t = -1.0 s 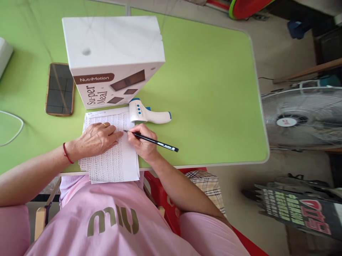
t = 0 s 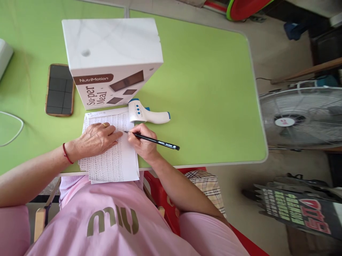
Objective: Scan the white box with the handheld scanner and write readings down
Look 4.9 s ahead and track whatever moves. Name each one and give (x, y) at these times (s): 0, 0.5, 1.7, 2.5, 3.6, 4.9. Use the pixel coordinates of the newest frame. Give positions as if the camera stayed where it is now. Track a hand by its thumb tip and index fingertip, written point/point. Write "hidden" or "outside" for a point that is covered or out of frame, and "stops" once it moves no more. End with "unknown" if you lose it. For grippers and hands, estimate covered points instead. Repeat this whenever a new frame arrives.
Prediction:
black pen: (152, 140) (154, 139) (155, 139) (153, 140) (105, 148) (102, 147)
white and blue handheld scanner: (146, 114) (146, 114) (146, 114) (146, 114) (146, 114) (155, 128)
right hand: (129, 132)/(132, 137) (130, 131)/(132, 136) (132, 132)/(134, 137) (132, 131)/(133, 135) (122, 140)/(114, 138) (137, 140)/(138, 130)

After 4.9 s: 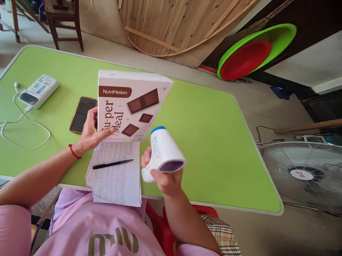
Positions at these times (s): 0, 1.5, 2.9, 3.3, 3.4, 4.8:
white Super Meal box: (130, 105) (129, 115) (129, 115) (129, 115) (129, 115) (129, 106)
white and blue handheld scanner: (161, 154) (133, 154) (132, 156) (132, 156) (132, 155) (151, 142)
left hand: (115, 131)/(104, 111) (117, 134)/(112, 119) (116, 135)/(112, 119) (117, 135)/(113, 119) (117, 135)/(113, 119) (115, 125)/(114, 113)
right hand: (144, 163)/(146, 155) (121, 161)/(124, 163) (120, 163)/(123, 162) (120, 163)/(124, 163) (120, 163)/(124, 163) (157, 149)/(152, 135)

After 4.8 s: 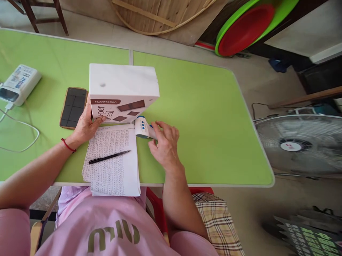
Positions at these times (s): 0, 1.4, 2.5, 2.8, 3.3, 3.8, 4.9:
black pen: (110, 156) (155, 157) (156, 156) (154, 156) (156, 156) (155, 157) (158, 157)
left hand: (107, 117)/(105, 104) (121, 153)/(123, 148) stops
right hand: (154, 137)/(148, 123) (133, 149)/(133, 153) (134, 148)/(134, 152) (133, 149)/(134, 153) (134, 149)/(135, 153) stops

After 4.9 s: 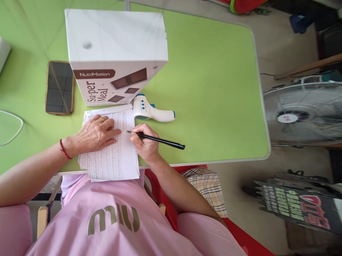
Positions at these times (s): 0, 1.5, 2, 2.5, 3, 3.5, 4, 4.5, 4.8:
white Super Meal box: (115, 59) (115, 59) (115, 59) (115, 59) (117, 65) (118, 63) (115, 71) (112, 79) (111, 79)
black pen: (157, 139) (157, 139) (156, 139) (162, 141) (114, 151) (112, 151) stops
white and blue handheld scanner: (150, 111) (150, 111) (150, 111) (150, 111) (150, 111) (150, 111) (178, 114) (127, 131) (125, 131)
right hand: (132, 132)/(134, 137) (136, 130)/(138, 135) (135, 131)/(137, 136) (141, 132)/(141, 134) (135, 144)/(125, 144) (148, 128)/(145, 114) (153, 131)/(163, 111) (119, 142)/(119, 144) (116, 141)/(114, 139)

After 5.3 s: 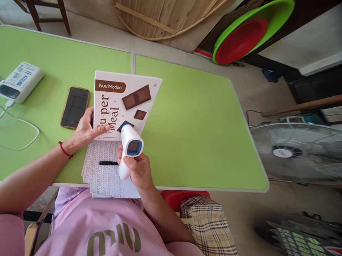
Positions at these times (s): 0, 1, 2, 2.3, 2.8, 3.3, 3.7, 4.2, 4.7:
white Super Meal box: (124, 105) (124, 105) (125, 90) (130, 94) (124, 90) (127, 90) (129, 88) stops
black pen: (117, 164) (117, 164) (117, 164) (117, 164) (117, 164) (122, 163) (175, 167) (154, 158) (153, 158)
white and blue handheld scanner: (129, 148) (130, 148) (137, 147) (155, 139) (150, 135) (154, 135) stops
left hand: (111, 128)/(102, 113) (112, 129)/(105, 112) (110, 124)/(103, 105) (111, 121)/(101, 99) (101, 113)/(98, 98) (103, 117)/(96, 99) (114, 135)/(111, 131) (118, 161)/(126, 144) (119, 161)/(127, 145)
right hand: (120, 157)/(119, 157) (120, 157)/(119, 157) (130, 157)/(127, 156) (146, 150)/(155, 136) (151, 141)/(149, 129) (132, 161)/(131, 161) (151, 152)/(153, 152) (134, 153)/(135, 156) (132, 152)/(134, 156)

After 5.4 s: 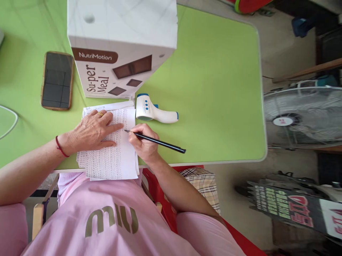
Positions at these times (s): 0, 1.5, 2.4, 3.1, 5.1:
black pen: (156, 141) (157, 141) (159, 141) (158, 141) (110, 144)
right hand: (129, 133)/(132, 136) (132, 133)/(133, 137) (133, 133)/(136, 137) (132, 133)/(134, 136) (147, 122)/(152, 107)

